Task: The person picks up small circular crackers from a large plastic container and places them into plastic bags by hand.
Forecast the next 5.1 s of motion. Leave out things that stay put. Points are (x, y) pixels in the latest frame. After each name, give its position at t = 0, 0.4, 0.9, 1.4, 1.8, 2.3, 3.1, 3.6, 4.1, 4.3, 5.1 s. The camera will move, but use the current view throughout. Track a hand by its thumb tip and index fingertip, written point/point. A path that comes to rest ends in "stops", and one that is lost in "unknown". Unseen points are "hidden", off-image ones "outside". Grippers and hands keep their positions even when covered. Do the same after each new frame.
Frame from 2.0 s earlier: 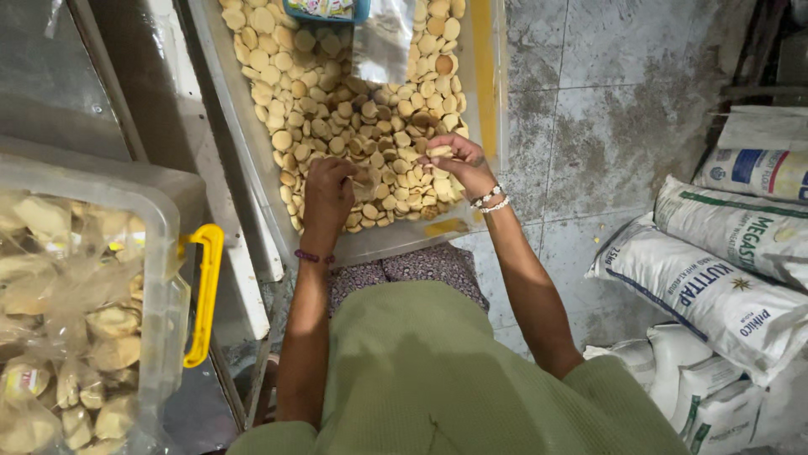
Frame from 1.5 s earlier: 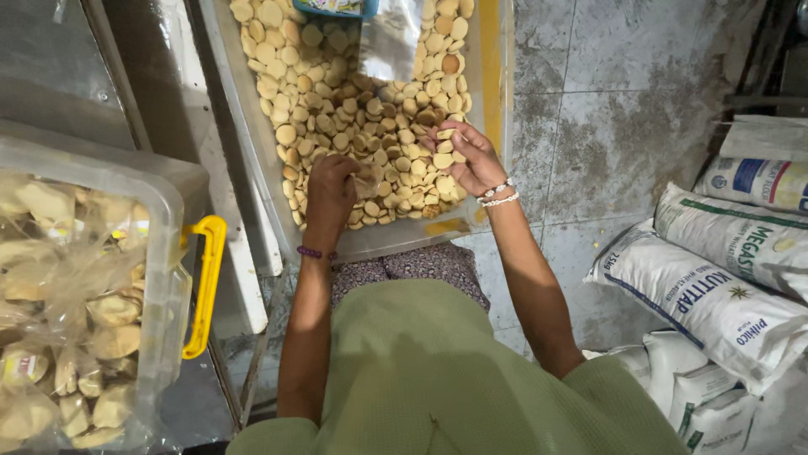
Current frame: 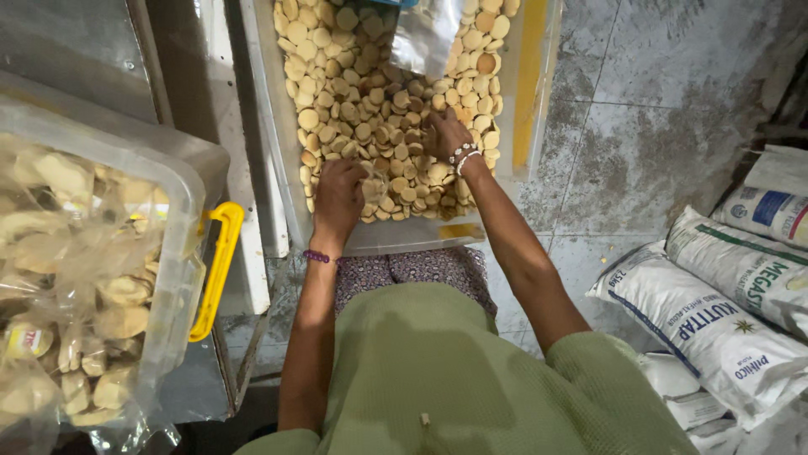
small clear plastic bag: (372, 187) (369, 187) (391, 160) (398, 153) (393, 155) (396, 158) (408, 155) (369, 173) (377, 163) (388, 156) (389, 153)
handful of round crackers: hidden hidden (446, 151) (427, 149) (460, 144) (406, 149) hidden hidden hidden hidden hidden
left hand: (353, 184)/(363, 175) (350, 186)/(359, 177) (367, 163)/(377, 141) (387, 165)/(387, 130) (374, 161)/(375, 133) (392, 166)/(391, 132) (390, 165)/(402, 132) (353, 181)/(356, 149) (365, 170)/(366, 140) (374, 168)/(375, 138) (370, 163)/(376, 136)
right hand: (422, 145)/(424, 125) (406, 151)/(398, 135) (436, 150)/(433, 136) (414, 148)/(414, 130) (471, 113)/(442, 109) (394, 166)/(408, 141) (420, 151)/(412, 139) (434, 104)/(448, 77) (486, 126)/(465, 115) (499, 127)/(469, 114) (455, 138)/(442, 126)

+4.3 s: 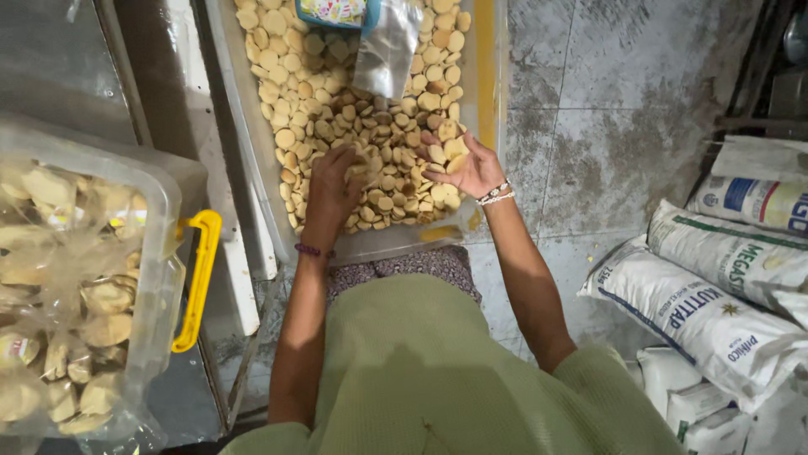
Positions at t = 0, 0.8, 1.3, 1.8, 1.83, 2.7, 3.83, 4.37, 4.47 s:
small clear plastic bag: (366, 168) (367, 165) (373, 166) (379, 172) (378, 171) (379, 154) (338, 54) (344, 87) (328, 117)
handful of round crackers: (447, 152) (436, 151) (389, 155) hidden hidden hidden hidden hidden hidden
left hand: (354, 181)/(352, 151) (350, 177)/(353, 150) (363, 176)/(364, 148) (357, 143)/(348, 135) (356, 140)/(346, 132) (356, 137)/(347, 137) (327, 72)/(322, 36) (337, 91)/(324, 65) (333, 120)/(310, 105)
right hand: (469, 133)/(440, 123) (428, 145)/(415, 135) (376, 177)/(368, 160) (399, 143)/(406, 146) (400, 140)/(407, 143) (404, 139)/(397, 138) (369, 18)/(372, 3) (353, 96)/(334, 95) (350, 102)/(324, 104)

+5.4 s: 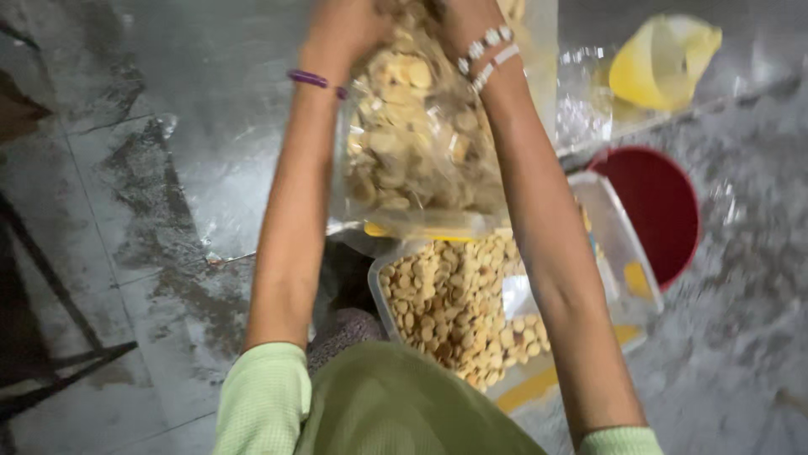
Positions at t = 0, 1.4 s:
small clear plastic bag: (408, 44) (473, 7)
left hand: (390, 15)/outside (453, 3)/outside

